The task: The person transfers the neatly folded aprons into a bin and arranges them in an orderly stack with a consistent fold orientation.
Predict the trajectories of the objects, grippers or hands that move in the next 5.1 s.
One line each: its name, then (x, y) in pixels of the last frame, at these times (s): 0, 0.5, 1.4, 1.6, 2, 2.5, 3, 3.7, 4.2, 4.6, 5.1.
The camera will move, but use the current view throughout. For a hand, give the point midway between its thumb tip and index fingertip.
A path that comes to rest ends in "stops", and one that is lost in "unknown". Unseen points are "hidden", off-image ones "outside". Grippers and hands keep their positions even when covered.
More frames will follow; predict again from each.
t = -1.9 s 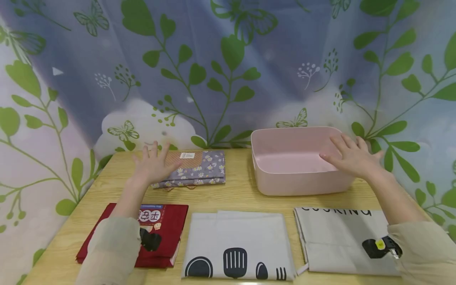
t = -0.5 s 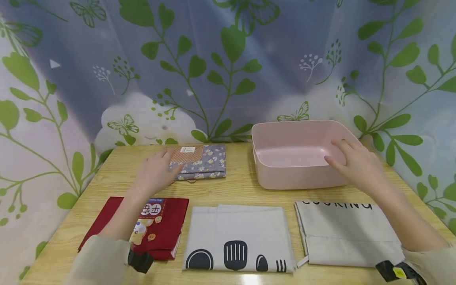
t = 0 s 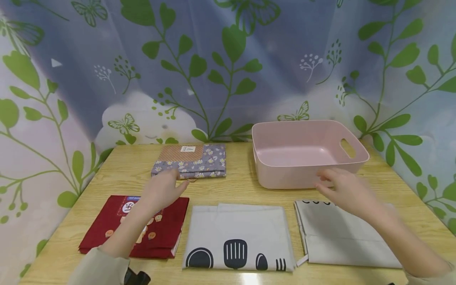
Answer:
folded white apron with black utensil print: (239, 237) (239, 237) (239, 237) (239, 237) (239, 237) (240, 237) (239, 237) (240, 231) (244, 227) (244, 221) (251, 214)
left hand: (186, 180) (192, 202) (197, 208) (197, 208) (200, 213) (200, 210) (197, 206) (199, 208) (198, 205) (201, 198) (205, 193)
right hand: (310, 178) (296, 203) (286, 219) (284, 221) (281, 219) (283, 216) (280, 218) (280, 218) (288, 210) (291, 206) (297, 198)

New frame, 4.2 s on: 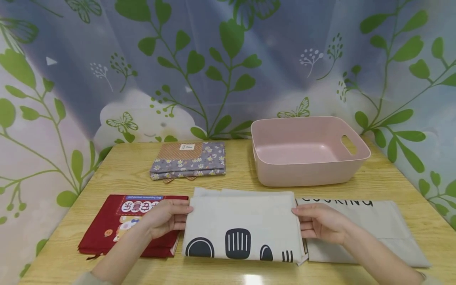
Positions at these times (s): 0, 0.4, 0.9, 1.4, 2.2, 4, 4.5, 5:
folded white apron with black utensil print: (243, 226) (244, 220) (250, 212) (258, 200) (276, 180) (302, 141) (306, 136) (311, 138)
left hand: (197, 204) (199, 197) (204, 192) (207, 179) (223, 160) (253, 130) (258, 126) (263, 128)
right hand: (288, 209) (291, 204) (296, 196) (307, 188) (322, 169) (335, 128) (340, 122) (343, 124)

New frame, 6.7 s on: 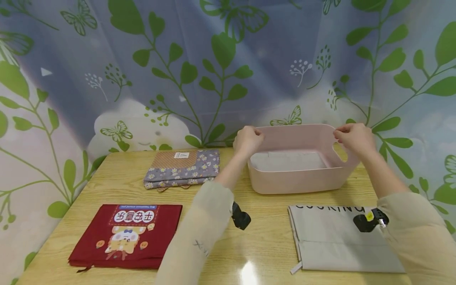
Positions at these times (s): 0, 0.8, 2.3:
left hand: (260, 139) (258, 147) (271, 193)
right hand: (328, 132) (324, 141) (351, 183)

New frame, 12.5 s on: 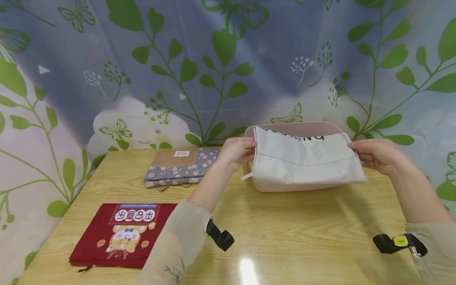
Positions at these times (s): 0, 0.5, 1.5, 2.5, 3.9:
folded light gray apron with COOKING lettering: (306, 158) (304, 151) (302, 145) (302, 146) (290, 159)
right hand: (342, 146) (338, 138) (333, 132) (331, 132) (318, 137)

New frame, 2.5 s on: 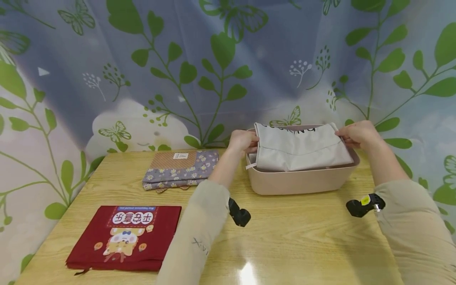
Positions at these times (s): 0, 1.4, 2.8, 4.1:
folded light gray apron with COOKING lettering: (301, 148) (288, 161) stops
left hand: (258, 137) (258, 142) (201, 155) (161, 158)
right hand: (329, 134) (316, 140) (274, 146) (219, 150)

